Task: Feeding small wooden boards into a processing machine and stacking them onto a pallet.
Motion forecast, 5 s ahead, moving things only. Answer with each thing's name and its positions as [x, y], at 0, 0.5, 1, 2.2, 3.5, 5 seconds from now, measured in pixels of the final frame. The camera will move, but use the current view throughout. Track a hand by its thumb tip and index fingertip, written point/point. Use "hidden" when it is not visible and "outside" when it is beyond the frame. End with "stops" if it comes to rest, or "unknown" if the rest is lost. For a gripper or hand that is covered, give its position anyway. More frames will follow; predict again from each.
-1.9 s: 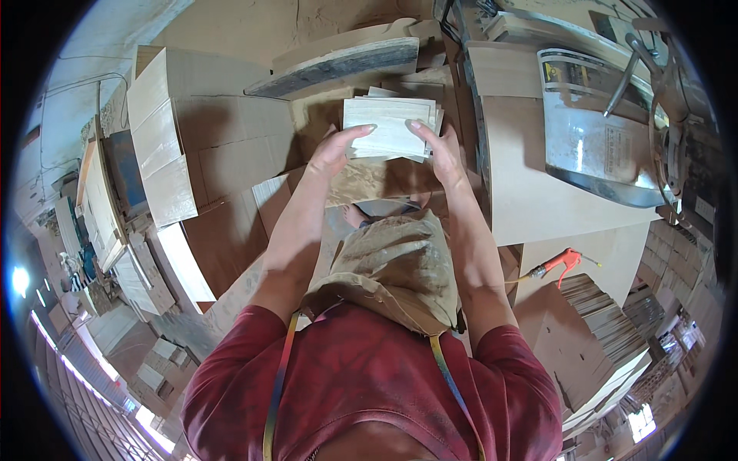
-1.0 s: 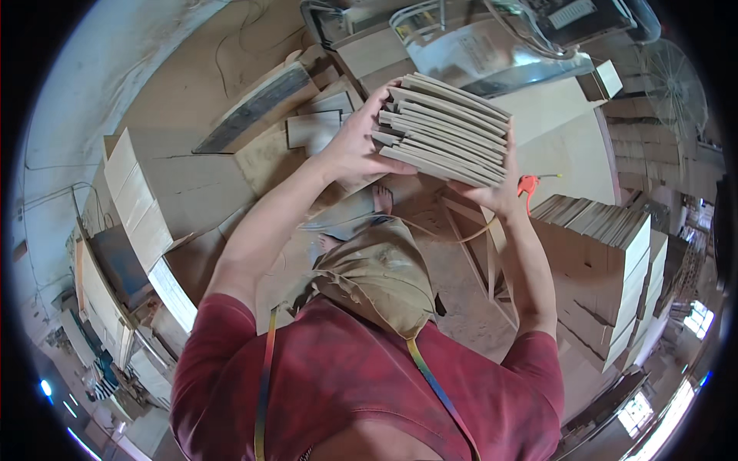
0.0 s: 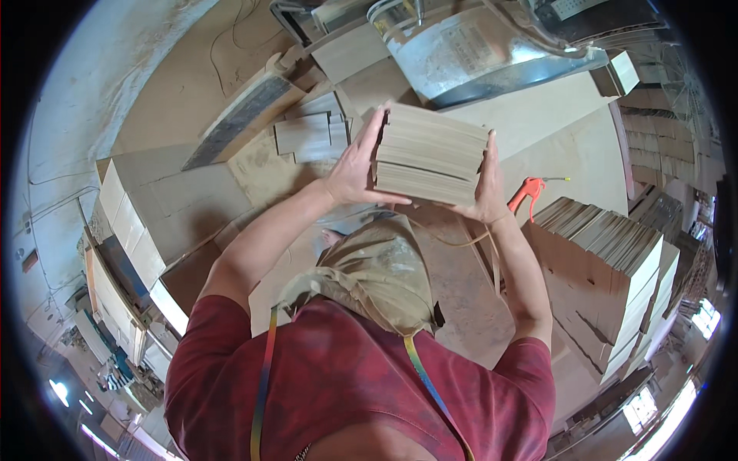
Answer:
thick stack of wooden boards: [430, 154] [435, 151] [437, 152] [270, 252] [232, 268] [232, 268]
thin stack of wooden boards: [309, 133] [309, 133] [309, 133] [309, 133] [353, 149] [435, 140]
left hand: [406, 196]/[387, 106] [407, 192]/[387, 101] [420, 191]/[401, 108] [318, 249]/[322, 233] [360, 172]/[379, 169] [424, 150]/[412, 99]
right hand: [438, 196]/[484, 134] [437, 190]/[473, 130] [446, 187]/[461, 143] [295, 188]/[306, 172] [377, 149]/[389, 116] [456, 148]/[465, 124]

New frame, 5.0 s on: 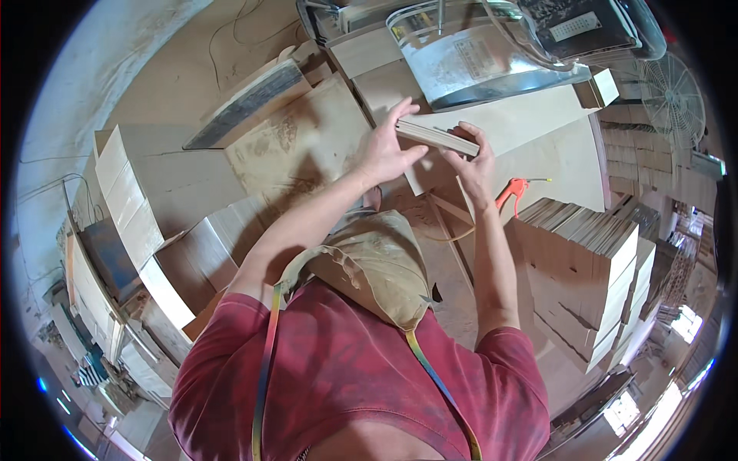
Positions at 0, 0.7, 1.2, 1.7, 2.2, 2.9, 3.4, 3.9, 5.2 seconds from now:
thin stack of wooden boards: [438, 136] [303, 203] [231, 260] [224, 256] [228, 239] [277, 160] [244, 145] [244, 145] hidden
left hand: [418, 150]/[410, 102] [329, 197]/[327, 183] [279, 248]/[289, 247] [288, 235]/[303, 239] [283, 222]/[295, 232] [324, 144]/[337, 151] [309, 109]/[319, 123] [376, 169]/[370, 180] [428, 257]/[422, 249]
right hand: [448, 150]/[457, 129] [375, 158]/[366, 139] [269, 175]/[264, 166] [280, 203]/[291, 185] [277, 185]/[294, 164] [316, 115]/[316, 113] [310, 67]/[309, 69] [416, 138]/[413, 144] [375, 285]/[371, 280]

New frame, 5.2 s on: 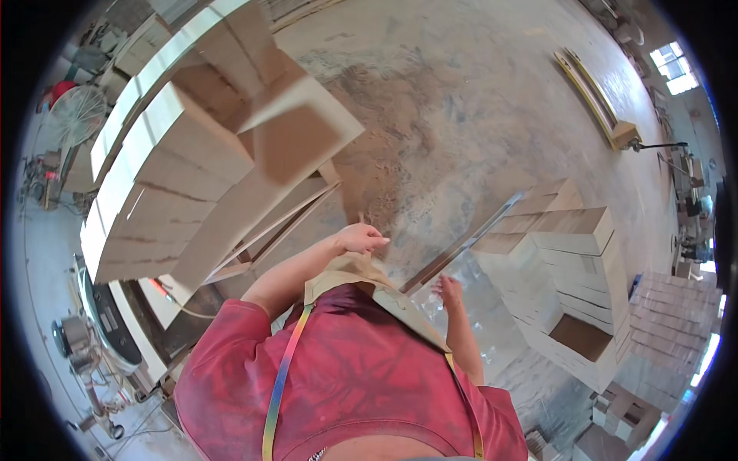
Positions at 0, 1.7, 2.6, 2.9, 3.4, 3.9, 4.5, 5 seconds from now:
stack of pale wooden boards: hidden hidden [78, 325] [78, 325] [78, 325] [78, 325] [78, 325] [138, 326]
left hand: [386, 242]/[381, 246] [276, 152]/[277, 157] [253, 234]/[259, 234] [214, 238]/[221, 235] [226, 276]/[230, 272] [186, 327]/[193, 325] [181, 310]/[190, 303] [185, 332]/[200, 324]
right hand: [443, 274]/[439, 277] [435, 178]/[432, 176] [193, 150]/[194, 155] [84, 147]/[84, 153] [32, 184]/[36, 180] [42, 264]/[45, 257] [81, 314]/[88, 309] [173, 335]/[185, 328]

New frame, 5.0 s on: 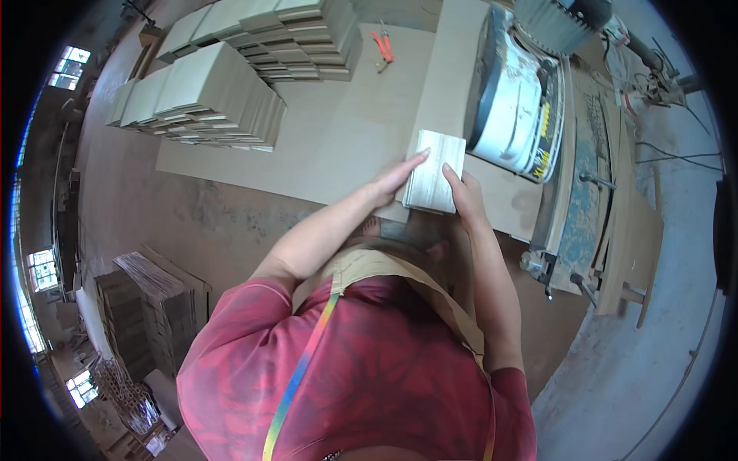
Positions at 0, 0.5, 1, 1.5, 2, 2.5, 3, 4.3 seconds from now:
stack of pale wooden boards: [435, 172] [436, 182] [470, 202] [471, 197] [463, 198] [456, 198] [468, 197] [459, 197]
small wooden board: hidden hidden hidden [474, 201] [488, 203] [501, 205] hidden hidden
left hand: [419, 152]/[419, 164] [429, 178]/[431, 181] [456, 194]/[458, 175] [453, 185]/[456, 164] [446, 183]/[451, 162] [430, 179]/[434, 159] [453, 183]/[456, 165] [425, 181]/[433, 165]
right hand: [449, 169]/[443, 175] [451, 196]/[448, 191] [475, 217]/[474, 210] [457, 230]/[479, 220] [471, 235]/[491, 222] [482, 212]/[496, 207] [447, 228]/[476, 212] [475, 231]/[499, 223]

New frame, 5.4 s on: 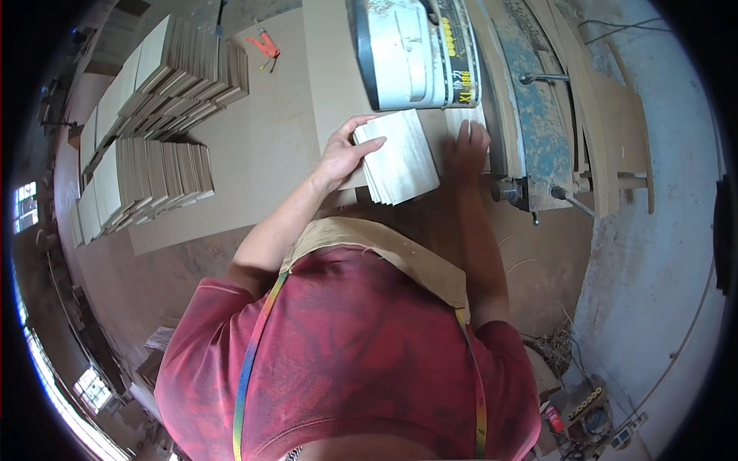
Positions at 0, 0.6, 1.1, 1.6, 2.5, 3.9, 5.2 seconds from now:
stack of pale wooden boards: [395, 157] [402, 154] [405, 150] [422, 152] [402, 144] [416, 137] [427, 154]
left hand: [382, 146]/[380, 124] [384, 140]/[382, 120] [388, 139]/[383, 119] [411, 143]/[405, 126] [385, 136]/[383, 110] [399, 130]/[395, 105] [412, 144]/[406, 120]
right hand: [447, 143]/[464, 125] [450, 176]/[469, 157] [456, 147]/[468, 131] [467, 156]/[477, 139] [464, 157]/[477, 143] [459, 125]/[475, 110] [489, 134]/[499, 123]

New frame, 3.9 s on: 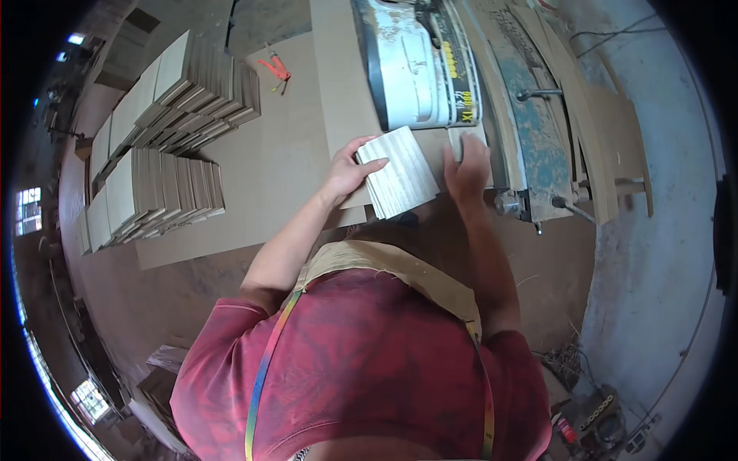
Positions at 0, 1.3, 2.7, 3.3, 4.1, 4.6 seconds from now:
stack of pale wooden boards: [398, 172] [411, 187] [408, 182] [408, 181] [411, 183] [421, 193]
small wooden board: hidden hidden [429, 175] [486, 149] hidden hidden
left hand: [383, 166]/[380, 142] [396, 177]/[391, 155] [398, 169]/[392, 150] [391, 171]/[386, 150] [401, 174]/[394, 151] [408, 197]/[410, 164]
right hand: [439, 159]/[454, 144] [470, 164]/[479, 154] [421, 206]/[442, 176] [443, 165]/[460, 144] [444, 173]/[460, 151] [489, 198]/[500, 187]

